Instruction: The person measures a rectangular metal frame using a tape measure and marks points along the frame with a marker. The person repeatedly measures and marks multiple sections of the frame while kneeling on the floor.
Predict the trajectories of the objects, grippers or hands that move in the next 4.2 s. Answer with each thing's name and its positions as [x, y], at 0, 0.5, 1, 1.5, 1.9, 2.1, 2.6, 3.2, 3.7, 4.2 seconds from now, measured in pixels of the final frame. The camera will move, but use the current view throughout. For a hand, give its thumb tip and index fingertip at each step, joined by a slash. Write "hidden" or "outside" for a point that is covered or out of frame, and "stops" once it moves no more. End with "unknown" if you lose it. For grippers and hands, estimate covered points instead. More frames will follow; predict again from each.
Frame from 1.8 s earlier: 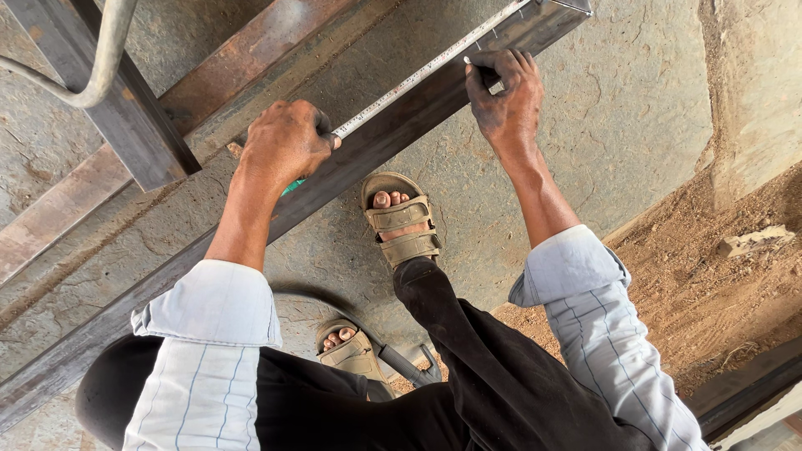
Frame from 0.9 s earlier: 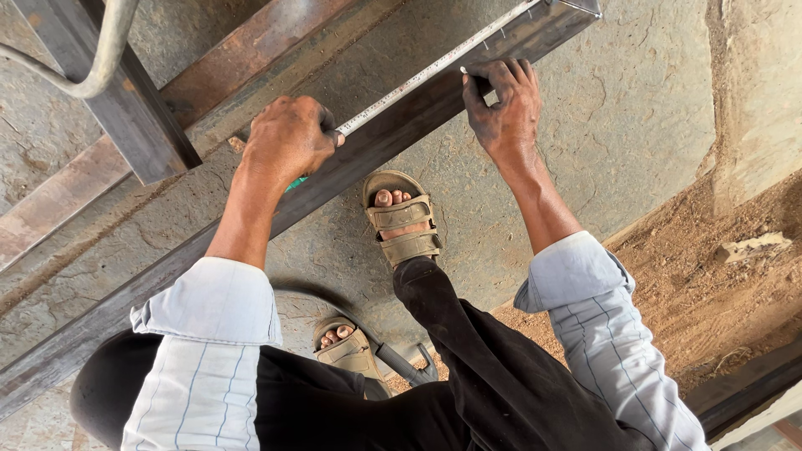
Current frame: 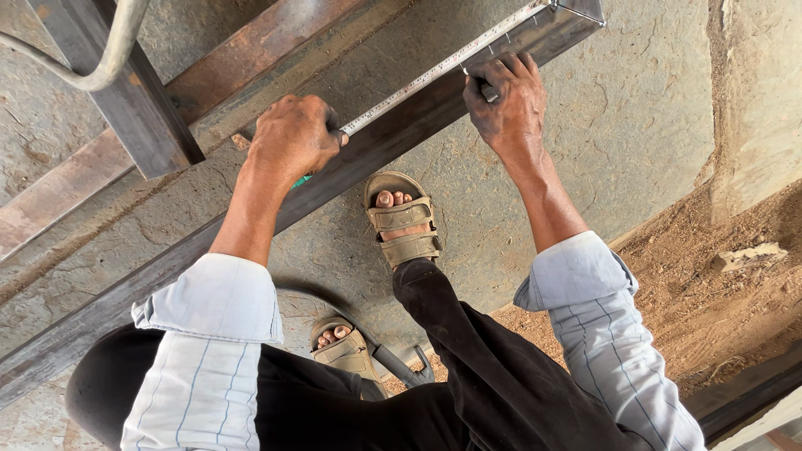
small white chalk marker: [466, 71] [465, 77] [519, 56] [479, 77] [480, 77] [480, 77] [480, 80] [447, 72] [449, 77] [453, 83]
left hand: [343, 141]/[327, 130] [342, 142]/[323, 149] [345, 140]/[326, 144] [341, 138]/[328, 128] [345, 135]/[329, 123] [345, 136]/[330, 124] [344, 138]/[326, 127] [345, 137]/[327, 132] [347, 138]/[331, 120] [346, 138]/[330, 123]
right hand: [474, 79]/[474, 74] [473, 84]/[475, 79] [526, 59]/[533, 47] [484, 82]/[491, 60] [483, 82]/[492, 58] [483, 84]/[492, 61] [483, 89]/[491, 66] [453, 79]/[457, 72] [456, 84]/[457, 74] [462, 91]/[464, 81]

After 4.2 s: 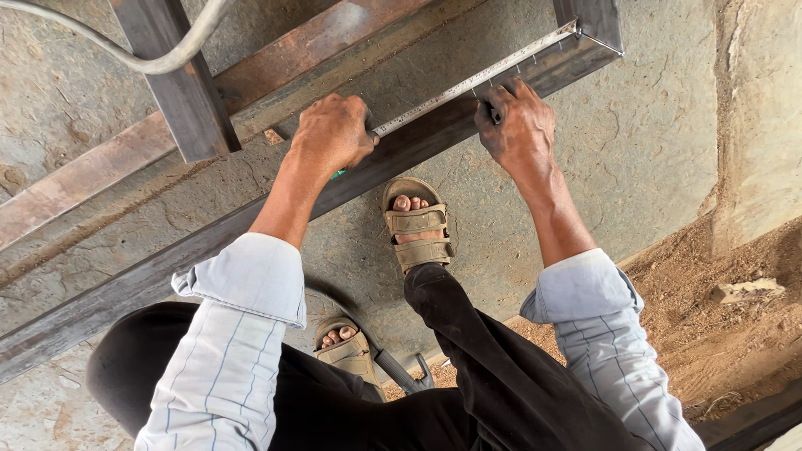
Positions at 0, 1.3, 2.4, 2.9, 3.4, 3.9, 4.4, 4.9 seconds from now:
small white chalk marker: [477, 100] [453, 120] [449, 104] [452, 107] [453, 110] [456, 116] [454, 128] [448, 126]
right hand: [485, 108]/[487, 99] [457, 128]/[463, 120] [455, 110]/[458, 102] [457, 114]/[459, 105] [459, 117]/[461, 108] [460, 123]/[464, 115] [457, 134]/[463, 130] [452, 130]/[457, 122]

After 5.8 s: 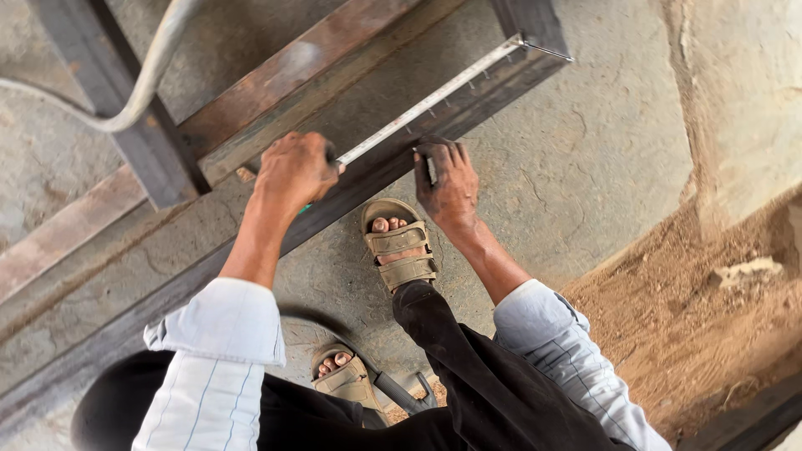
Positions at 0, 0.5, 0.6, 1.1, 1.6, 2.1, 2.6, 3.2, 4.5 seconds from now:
green tape measure with white blade: [407, 118] [409, 117] [410, 116] [409, 119] [405, 118] [406, 118] [409, 115] [411, 112] [375, 139]
left hand: [339, 169]/[324, 165] [340, 169]/[325, 162] [340, 170]/[327, 162] [339, 170]/[326, 163] [339, 170]/[321, 181] [338, 171]/[327, 171] [338, 168]/[328, 162] [341, 168]/[327, 164] [285, 211]/[274, 213]
right hand: [417, 155]/[423, 146] [421, 156]/[424, 148] [421, 156]/[424, 149] [420, 159]/[424, 149] [418, 161]/[420, 151] [418, 159]/[421, 150] [420, 157]/[423, 148] [423, 157]/[426, 149] [391, 130]/[383, 128]

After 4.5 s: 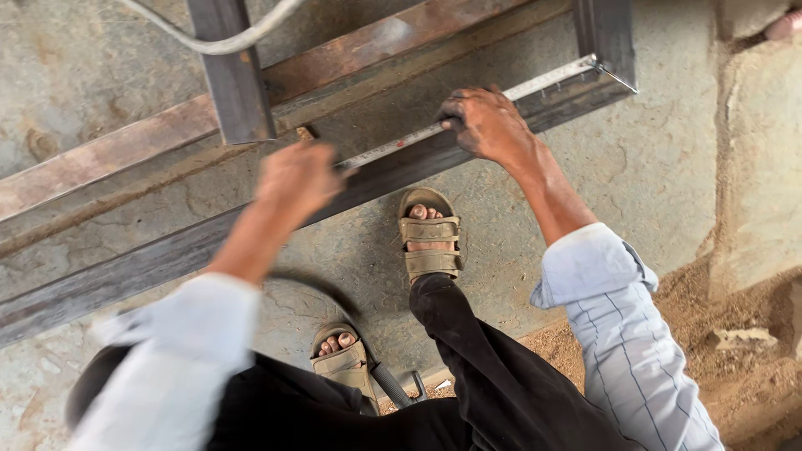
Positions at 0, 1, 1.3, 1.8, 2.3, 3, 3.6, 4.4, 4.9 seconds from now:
green tape measure with white blade: [432, 130] [395, 140] [368, 152] [365, 152] [366, 151] [396, 141] [387, 151] [394, 148] [397, 142]
small white chalk marker: hidden [405, 144] [376, 154] [376, 154] [378, 154] [374, 183] [370, 194] [373, 191] [376, 162]
left hand: [331, 181]/[319, 181] [258, 204]/[244, 200] [265, 202]/[243, 190] [271, 198]/[252, 188] [270, 195]/[253, 186] [264, 207]/[247, 198] [255, 212]/[252, 205] [264, 211]/[246, 200] [264, 207]/[256, 195]
right hand: [451, 125]/[443, 122] [412, 142]/[409, 140] [380, 155]/[375, 148] [381, 155]/[378, 149] [383, 156]/[380, 150] [379, 183]/[379, 176] [375, 201]/[374, 190] [379, 198]/[378, 188] [382, 163]/[384, 157]

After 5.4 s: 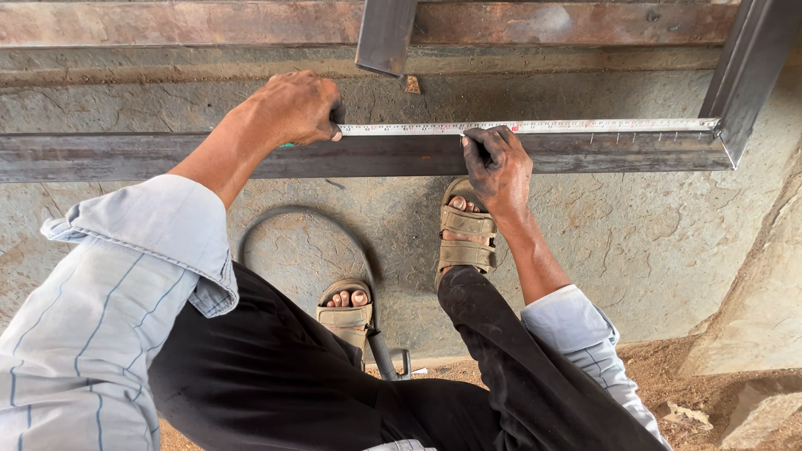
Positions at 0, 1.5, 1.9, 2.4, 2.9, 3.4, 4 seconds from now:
green tape measure with white blade: [489, 127] [476, 130] [476, 130] [476, 131] [473, 131] [462, 132] [444, 132]
small white chalk marker: [462, 135] [555, 167] [547, 169] [549, 168] [546, 169] stops
left hand: [336, 138]/[333, 124] [328, 138]/[327, 132] [328, 138]/[323, 130] [325, 140]/[322, 134] [325, 141]/[321, 131] [322, 145]/[311, 131] [311, 144]/[304, 123]
right hand: [466, 141]/[469, 135] [554, 172]/[564, 173] [545, 174]/[575, 153] [547, 175]/[575, 154] [543, 175]/[570, 154] [541, 177]/[570, 156] [540, 173]/[563, 154]

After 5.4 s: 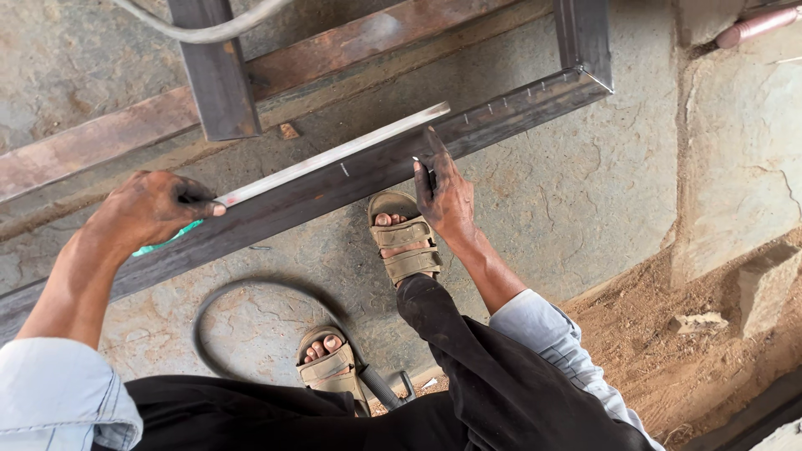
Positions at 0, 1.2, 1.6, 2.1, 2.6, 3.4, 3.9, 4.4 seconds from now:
green tape measure with white blade: [298, 169] [334, 161] [342, 156] [342, 156] [339, 159] [343, 156] [347, 163] [366, 144]
small white chalk marker: [416, 159] [403, 169] [406, 167] [406, 166] [405, 170] [352, 197] [397, 174] [472, 117]
left hand: [224, 216]/[204, 207] [244, 200]/[234, 206] [250, 193]/[228, 193] [258, 193]/[236, 196] [259, 200]/[235, 202] [252, 195]/[230, 197] [253, 208]/[234, 211] [245, 208]/[219, 204]
right hand: [417, 164]/[433, 128] [404, 176]/[413, 151] [410, 171]/[423, 132] [409, 173]/[421, 138] [408, 175]/[421, 136] [357, 197]/[360, 198] [402, 172]/[398, 177] [476, 101]/[468, 112]

